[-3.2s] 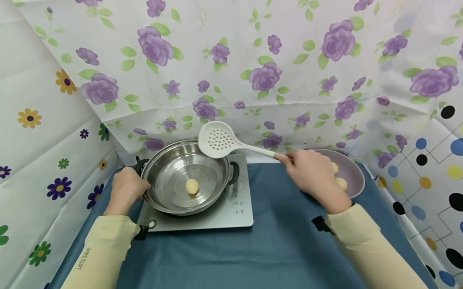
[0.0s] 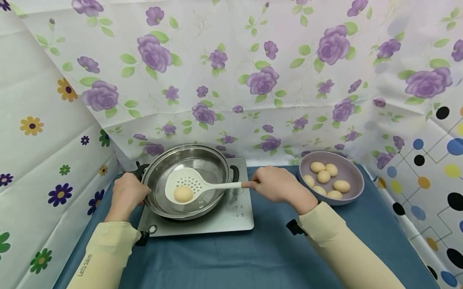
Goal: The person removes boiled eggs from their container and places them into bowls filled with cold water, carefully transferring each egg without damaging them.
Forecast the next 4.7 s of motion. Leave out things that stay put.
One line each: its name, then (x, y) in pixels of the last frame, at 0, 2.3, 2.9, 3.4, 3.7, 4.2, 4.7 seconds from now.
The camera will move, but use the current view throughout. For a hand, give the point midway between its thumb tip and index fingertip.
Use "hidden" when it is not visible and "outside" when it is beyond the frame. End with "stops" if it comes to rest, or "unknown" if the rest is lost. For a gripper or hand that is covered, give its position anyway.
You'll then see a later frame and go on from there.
white slotted spoon: (211, 186) (344, 167) (346, 161) (312, 165) (297, 167) (283, 181) hidden
light brown boiled egg: (183, 193) (318, 164) stops
right hand: (247, 189) (374, 192) (377, 189) unknown

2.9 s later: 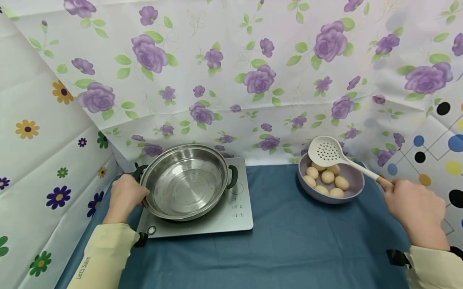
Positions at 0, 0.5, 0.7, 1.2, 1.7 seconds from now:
white slotted spoon: (345, 160) (311, 164) (295, 166) (282, 180) hidden

